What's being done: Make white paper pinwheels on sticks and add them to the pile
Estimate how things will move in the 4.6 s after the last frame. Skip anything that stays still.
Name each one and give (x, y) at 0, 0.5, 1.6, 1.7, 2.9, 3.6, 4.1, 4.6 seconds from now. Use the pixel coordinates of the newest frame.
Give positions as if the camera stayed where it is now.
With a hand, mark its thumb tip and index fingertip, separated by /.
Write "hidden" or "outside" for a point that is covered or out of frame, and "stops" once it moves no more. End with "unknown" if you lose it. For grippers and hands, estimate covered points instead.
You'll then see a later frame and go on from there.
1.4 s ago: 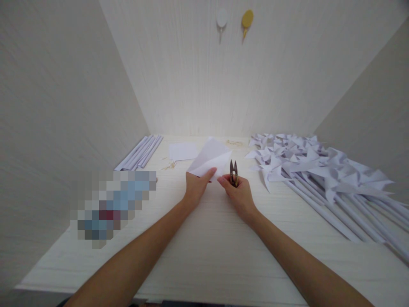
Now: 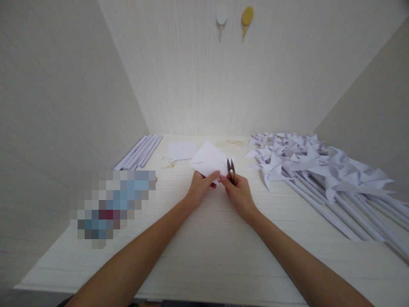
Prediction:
white paper square with slits: (210, 159) (193, 160) (194, 165) (194, 165) (193, 165) (209, 158) (216, 162) (210, 155)
small thread snips: (231, 172) (220, 171) (217, 175) (217, 175) (217, 175) (232, 172) (250, 166) (230, 173)
left hand: (221, 172)/(219, 174) (207, 162)/(203, 164) (208, 163)/(208, 165) (209, 163)/(208, 165) (207, 162)/(206, 164) (211, 163)/(210, 163) (218, 170)/(217, 167) (219, 168)/(215, 165)
right hand: (219, 175)/(224, 185) (221, 173)/(215, 181) (219, 176)/(216, 190) (219, 176)/(217, 190) (219, 176)/(217, 190) (218, 179)/(225, 183) (235, 167)/(238, 171) (217, 178)/(220, 184)

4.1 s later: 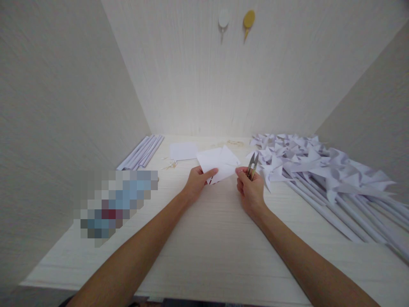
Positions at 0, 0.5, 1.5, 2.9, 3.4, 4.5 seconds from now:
white paper square with slits: (217, 163) (211, 156) (207, 157) (212, 160) (211, 161) (196, 159)
small thread snips: (252, 166) (232, 174) (232, 175) (233, 172) (233, 171) (218, 175)
left hand: (220, 170)/(218, 168) (221, 168)/(216, 166) (219, 169)/(214, 164) (221, 170)/(217, 167) (221, 170)/(217, 165) (209, 163)/(209, 166)
right hand: (236, 168)/(239, 171) (219, 179)/(221, 184) (218, 180)/(219, 183) (221, 176)/(227, 184) (220, 176)/(227, 183) (222, 177)/(220, 191)

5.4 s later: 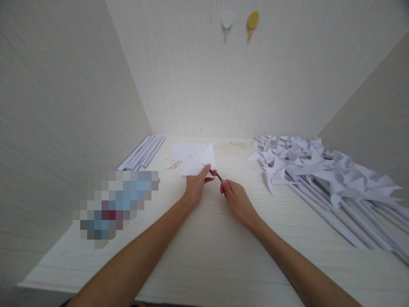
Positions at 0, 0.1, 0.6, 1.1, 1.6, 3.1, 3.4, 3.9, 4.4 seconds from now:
white paper square with slits: (197, 160) (196, 160) (215, 163) (222, 161) (212, 159) (208, 157) (210, 159) (212, 158) (213, 158)
small thread snips: (219, 177) (219, 177) (236, 178) (251, 169) (238, 174) stops
left hand: (211, 165)/(210, 168) (211, 165)/(209, 167) (226, 175)/(221, 170) (217, 167)/(216, 167) (221, 170)/(216, 160) (220, 169)/(214, 163) (222, 170)/(216, 162) (223, 173)/(219, 166) (223, 173)/(219, 166)
right hand: (223, 179)/(222, 194) (223, 179)/(222, 194) (218, 182)/(232, 190) (234, 174)/(242, 177) (222, 178)/(227, 183) (224, 178)/(223, 182) (222, 181)/(222, 182) (222, 178)/(225, 183) (222, 179)/(226, 183)

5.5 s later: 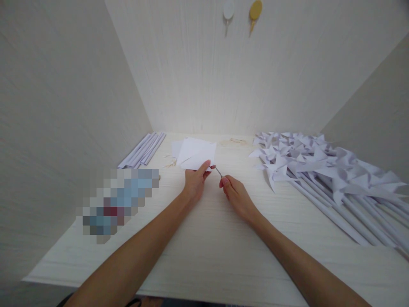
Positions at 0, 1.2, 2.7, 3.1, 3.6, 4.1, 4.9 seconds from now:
white paper square with slits: (196, 154) (197, 154) (213, 155) (212, 155) (209, 156) (208, 154) (193, 150)
small thread snips: (220, 174) (219, 174) (234, 170) (233, 172) (234, 171) (239, 169) (229, 158)
left hand: (211, 161)/(207, 159) (211, 162)/(206, 160) (225, 170)/(220, 158) (224, 170)/(219, 158) (224, 168)/(219, 157) (220, 166)/(214, 157) (205, 160)/(201, 157)
right hand: (223, 177)/(221, 188) (222, 177)/(221, 189) (224, 175)/(229, 182) (221, 179)/(226, 184) (221, 177)/(225, 181) (228, 171)/(229, 175) (231, 160)/(229, 159)

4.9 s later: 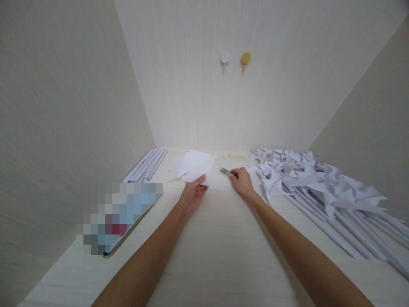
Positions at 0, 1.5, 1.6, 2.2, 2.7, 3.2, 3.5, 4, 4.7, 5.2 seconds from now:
white paper square with slits: (196, 166) (214, 172) (216, 171) (224, 177) (219, 174) (219, 174) (213, 170) (222, 175) (227, 178) (223, 179)
left hand: (207, 175)/(203, 173) (220, 183)/(216, 183) (211, 176)/(209, 174) (226, 191)/(223, 186) (223, 186)/(220, 186) (222, 186)/(219, 182) (219, 182)/(216, 179) (225, 188)/(222, 183) (230, 195)/(227, 188) (211, 176)/(209, 177)
right hand: (230, 175)/(228, 174) (220, 190)/(219, 198) (221, 190)/(220, 199) (239, 180)/(243, 184) (222, 190)/(221, 198) (217, 197)/(219, 200) (218, 201)/(218, 203) (217, 196)/(219, 199) (218, 195)/(218, 188) (218, 198)/(219, 191)

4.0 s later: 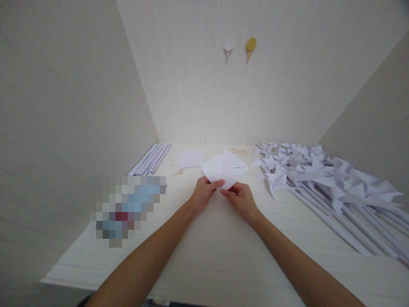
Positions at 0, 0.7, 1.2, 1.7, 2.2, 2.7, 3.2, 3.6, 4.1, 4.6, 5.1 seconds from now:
white paper square with slits: (224, 169) (229, 172) (226, 173) (226, 166) (215, 167) (220, 164) (220, 164) (223, 166) (224, 167) (225, 169) (219, 167)
left hand: (227, 181)/(224, 177) (232, 188)/(230, 181) (213, 170)/(211, 171) (225, 183)/(223, 176) (223, 178)/(222, 176) (226, 180)/(222, 176) (225, 178)/(222, 173) (227, 181)/(224, 174) (218, 173)/(216, 172) (225, 183)/(223, 178) (224, 179)/(221, 172)
right hand: (219, 190)/(222, 192) (220, 188)/(220, 182) (220, 192)/(222, 184) (239, 175)/(245, 179) (226, 181)/(226, 188) (221, 185)/(223, 193) (219, 190)/(221, 192) (221, 188)/(225, 194) (220, 187)/(222, 193) (239, 175)/(241, 180) (221, 188)/(224, 192)

